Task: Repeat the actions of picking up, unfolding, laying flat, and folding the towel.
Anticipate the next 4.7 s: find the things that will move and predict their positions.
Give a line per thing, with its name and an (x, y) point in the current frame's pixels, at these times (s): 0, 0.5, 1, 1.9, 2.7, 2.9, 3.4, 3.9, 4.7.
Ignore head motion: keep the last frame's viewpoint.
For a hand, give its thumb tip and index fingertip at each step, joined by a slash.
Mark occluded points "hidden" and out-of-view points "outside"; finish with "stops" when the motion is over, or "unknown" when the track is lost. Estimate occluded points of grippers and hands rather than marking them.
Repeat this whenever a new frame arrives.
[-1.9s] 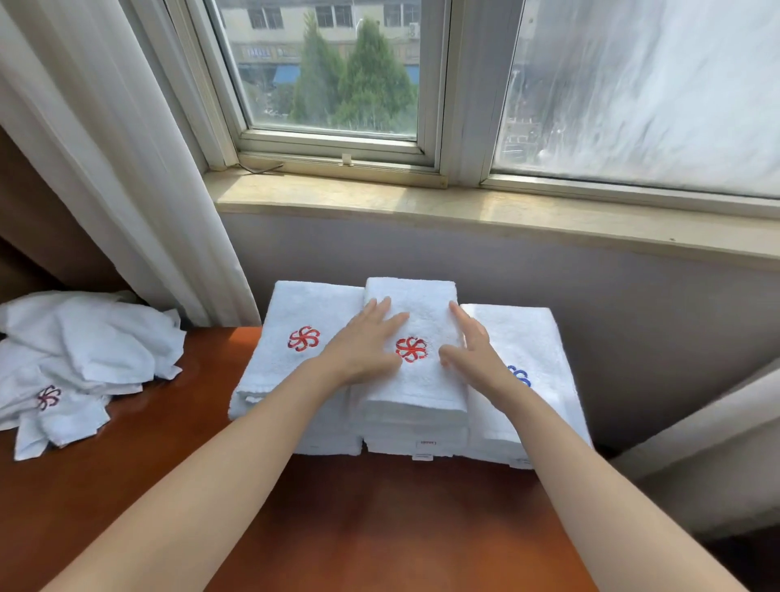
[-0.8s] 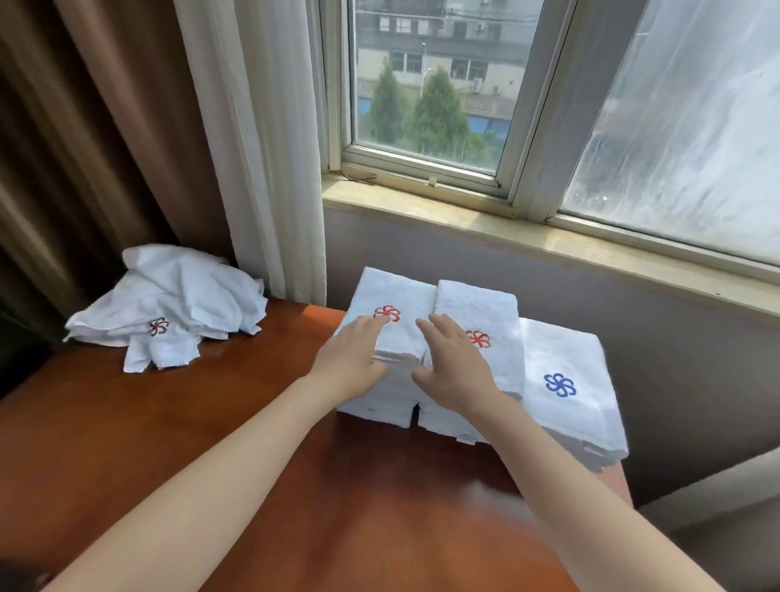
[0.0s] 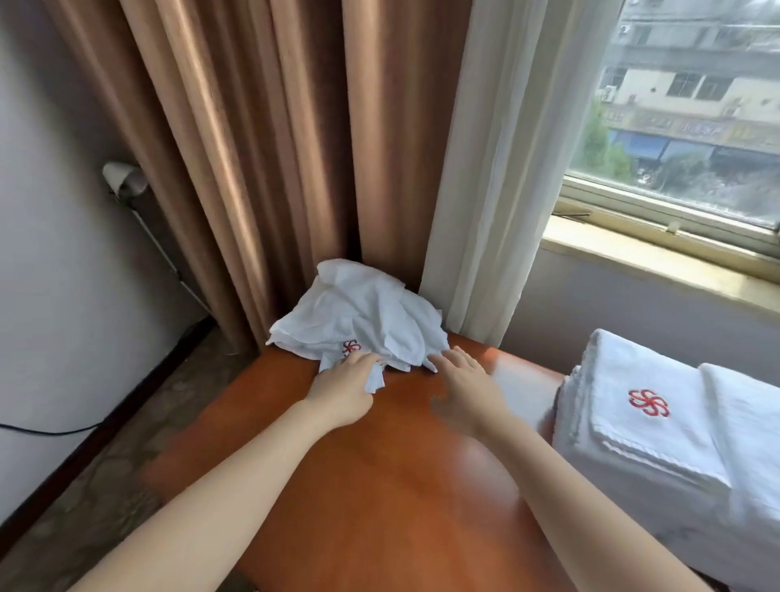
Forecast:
white towel with red flower logo: (372, 327) (372, 327) (372, 327) (368, 318) (363, 430) (373, 469) (427, 537) (464, 583) (442, 591)
left hand: (359, 389)/(382, 350) (341, 323)/(355, 295) (350, 305)/(363, 283) (356, 306)/(354, 308) (371, 494)/(363, 493) (404, 535)/(397, 535) outside outside outside/(423, 578)
right hand: (435, 398)/(431, 356) (373, 336)/(380, 305) (361, 316)/(384, 293) (389, 307)/(379, 309) (420, 486)/(422, 492) (469, 541)/(463, 552) outside outside (484, 591)/(447, 560)

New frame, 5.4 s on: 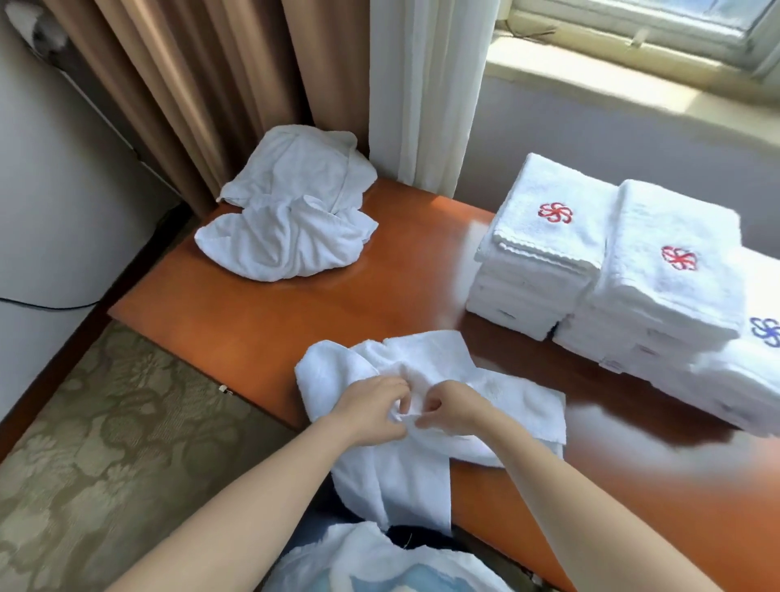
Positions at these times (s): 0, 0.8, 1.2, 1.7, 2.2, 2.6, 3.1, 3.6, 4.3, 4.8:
white towel with red flower logo: (417, 421) (384, 380) (308, 391) (246, 417) (299, 453) (393, 392) (429, 402) (396, 376) (440, 402) (457, 404)
left hand: (401, 422)/(401, 412) (343, 284)/(347, 289) (285, 267)/(295, 280) (144, 215)/(156, 195) (232, 252)/(248, 239) (362, 292)/(376, 285) (434, 344)/(443, 323) (471, 420)/(490, 406) (520, 428)/(547, 396) (533, 405)/(546, 386)
right hand: (418, 421)/(435, 421) (478, 274)/(475, 288) (438, 346)/(436, 362) (426, 479)/(447, 442) (477, 451)/(471, 426) (492, 382)/(493, 361) (497, 389)/(492, 363) (516, 451)/(541, 423) (572, 450)/(591, 410) (617, 424)/(608, 418)

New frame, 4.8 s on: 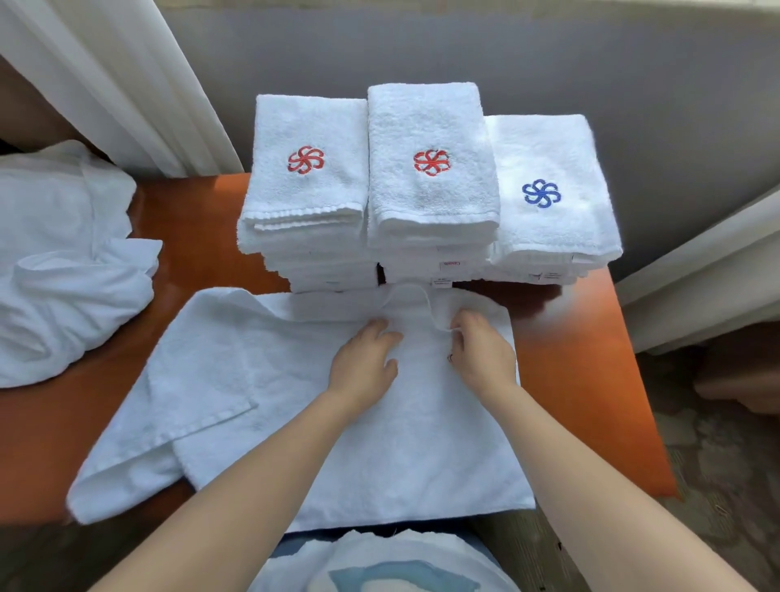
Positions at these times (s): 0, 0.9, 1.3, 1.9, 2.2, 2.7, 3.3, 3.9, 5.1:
white towel with red flower logo: (319, 397) (349, 427) (332, 430) (329, 422) (327, 411) (333, 403) (354, 384) (362, 410) (280, 430)
left hand: (390, 356)/(398, 329) (352, 342)/(371, 337) (366, 400)/(386, 399) (408, 399)/(422, 393) (441, 373)/(455, 357) (471, 350)/(475, 343) (477, 299)/(470, 303) (380, 342)/(389, 329) (146, 378)/(142, 386)
right hand: (464, 333)/(458, 330) (519, 328)/(517, 333) (509, 379)/(511, 388) (511, 395)/(514, 397) (526, 386)/(528, 374) (527, 353)/(533, 336) (545, 306)/(549, 295) (446, 349)/(435, 331) (230, 382)/(221, 376)

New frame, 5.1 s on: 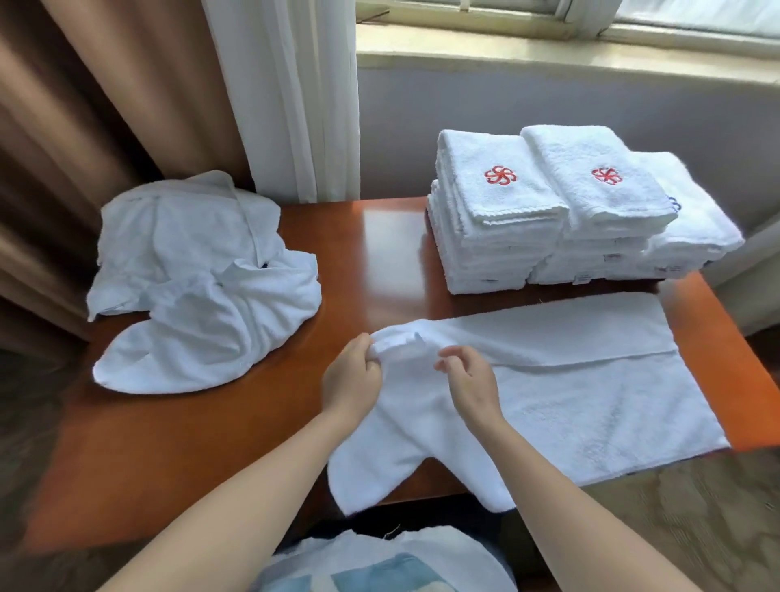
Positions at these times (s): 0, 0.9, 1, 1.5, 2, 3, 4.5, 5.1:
white towel with red flower logo: (518, 391) (494, 386) (494, 388) (498, 383) (496, 376) (483, 406) stops
left hand: (365, 361)/(369, 367) (271, 386)/(295, 382) (282, 390)/(304, 378) (334, 437)/(276, 410) (360, 474)/(344, 465) (266, 469)/(272, 441) (292, 390)/(300, 403) (296, 368)/(303, 355)
right hand: (448, 359)/(437, 355) (386, 383)/(374, 372) (379, 387)/(371, 378) (388, 413)/(368, 374) (413, 438)/(388, 393) (381, 434)/(375, 406) (414, 389)/(398, 383) (417, 390)/(407, 378)

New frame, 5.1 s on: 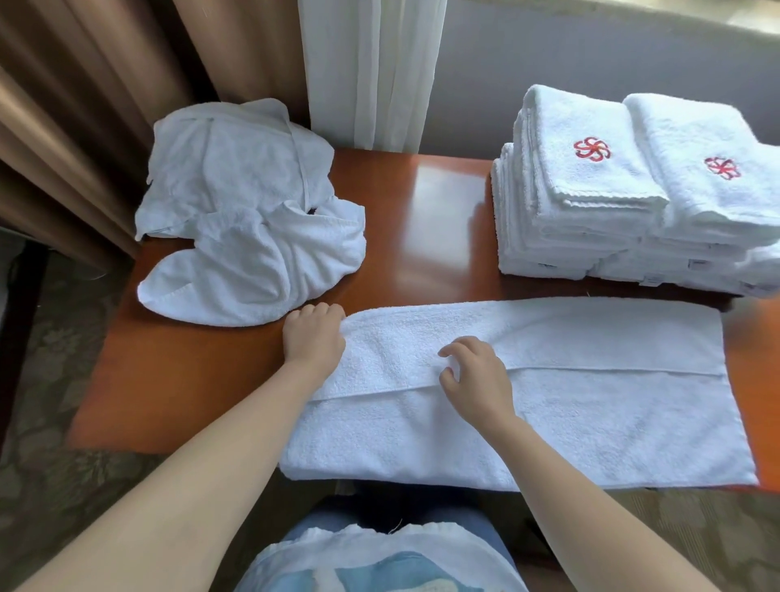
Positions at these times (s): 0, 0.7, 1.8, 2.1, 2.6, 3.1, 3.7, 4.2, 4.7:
white towel with red flower logo: (518, 393) (516, 392) (512, 404) (511, 401) (503, 411) (498, 420) (495, 400) (493, 379) (487, 374)
left hand: (332, 324)/(340, 312) (368, 346)/(374, 325) (326, 474)/(356, 425) (348, 482)/(348, 429) (388, 470)/(356, 411) (385, 453)/(354, 424) (298, 429)/(309, 424) (300, 357)/(311, 334) (357, 367)/(373, 337)
right hand: (451, 369)/(442, 354) (433, 390)/(429, 346) (440, 483)/(413, 424) (457, 483)/(429, 439) (439, 449)/(434, 445) (423, 442)/(424, 429) (463, 412)/(452, 420) (452, 338)/(436, 336) (441, 329)/(430, 325)

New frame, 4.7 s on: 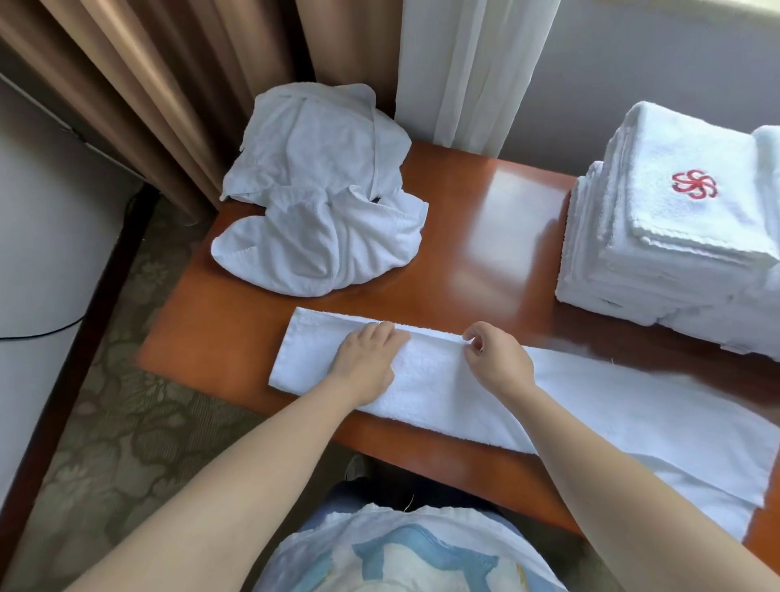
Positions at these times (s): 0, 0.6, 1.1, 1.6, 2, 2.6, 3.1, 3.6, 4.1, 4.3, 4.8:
white towel with red flower logo: (512, 400) (492, 406) (484, 396) (492, 396) (514, 412) (511, 395) (505, 390) (505, 392) (524, 397) stops
left hand: (383, 360)/(405, 335) (459, 393)/(485, 376) (528, 440)/(561, 445) (557, 462)/(557, 451) (604, 420)/(592, 430) (617, 369)/(605, 370) (605, 363)/(596, 360) (599, 397)/(621, 387) (551, 392)/(558, 363) (499, 385)/(504, 353) (374, 374)/(383, 337)
right hand: (475, 344)/(465, 337) (530, 430)/(526, 398) (618, 538)/(619, 508) (648, 532)/(620, 488) (707, 485)/(700, 479) outside/(778, 406) (775, 416)/(777, 410) outside (610, 403)/(610, 359) (553, 392)/(553, 349) (418, 376)/(422, 334)

